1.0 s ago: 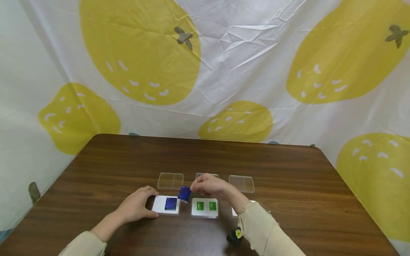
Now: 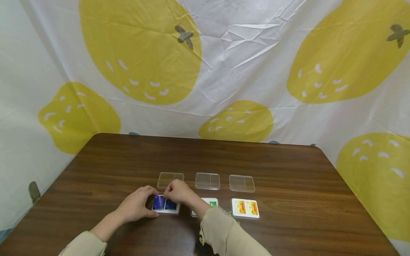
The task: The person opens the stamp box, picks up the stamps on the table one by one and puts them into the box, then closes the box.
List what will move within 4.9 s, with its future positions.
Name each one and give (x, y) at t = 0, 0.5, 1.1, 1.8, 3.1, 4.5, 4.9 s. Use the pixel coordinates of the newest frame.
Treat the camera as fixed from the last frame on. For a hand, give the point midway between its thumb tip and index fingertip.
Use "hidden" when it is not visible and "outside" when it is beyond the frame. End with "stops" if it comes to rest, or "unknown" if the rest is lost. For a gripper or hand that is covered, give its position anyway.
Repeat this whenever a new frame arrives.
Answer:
clear plastic box lid: (170, 180) (170, 180) (170, 180) (170, 180) (170, 180) (173, 187) (174, 196)
right hand: (171, 194) (173, 195) (173, 194) (172, 194) (194, 181) (184, 186) (184, 195)

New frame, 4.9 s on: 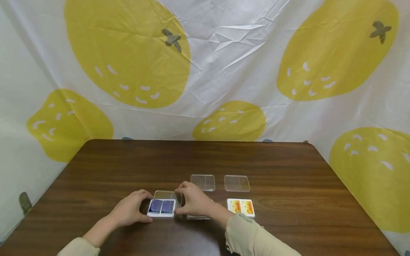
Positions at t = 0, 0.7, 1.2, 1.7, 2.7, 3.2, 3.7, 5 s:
clear plastic box lid: (167, 199) (161, 207) (162, 208) (163, 208) (156, 204) stops
clear plastic box lid: (203, 183) (203, 183) (203, 183) (203, 183) (203, 183) (202, 182) (202, 190) (201, 207)
left hand: (159, 204) (158, 204) (160, 205) (160, 206) (183, 201) (191, 204) stops
right hand: (179, 198) (174, 205) (175, 204) (175, 205) (208, 179) (211, 179) (211, 187) (209, 203)

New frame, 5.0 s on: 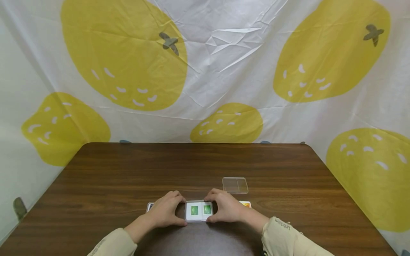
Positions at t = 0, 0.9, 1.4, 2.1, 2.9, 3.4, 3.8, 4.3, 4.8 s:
clear plastic box lid: (235, 185) (235, 185) (235, 185) (235, 185) (235, 185) (241, 187) (245, 203) (240, 209) (240, 209)
left hand: (190, 208) (191, 208) (191, 209) (208, 203) (228, 209) stops
right hand: (207, 205) (207, 207) (207, 206) (234, 182) (241, 182) (247, 186) (251, 201) (247, 205) (246, 206)

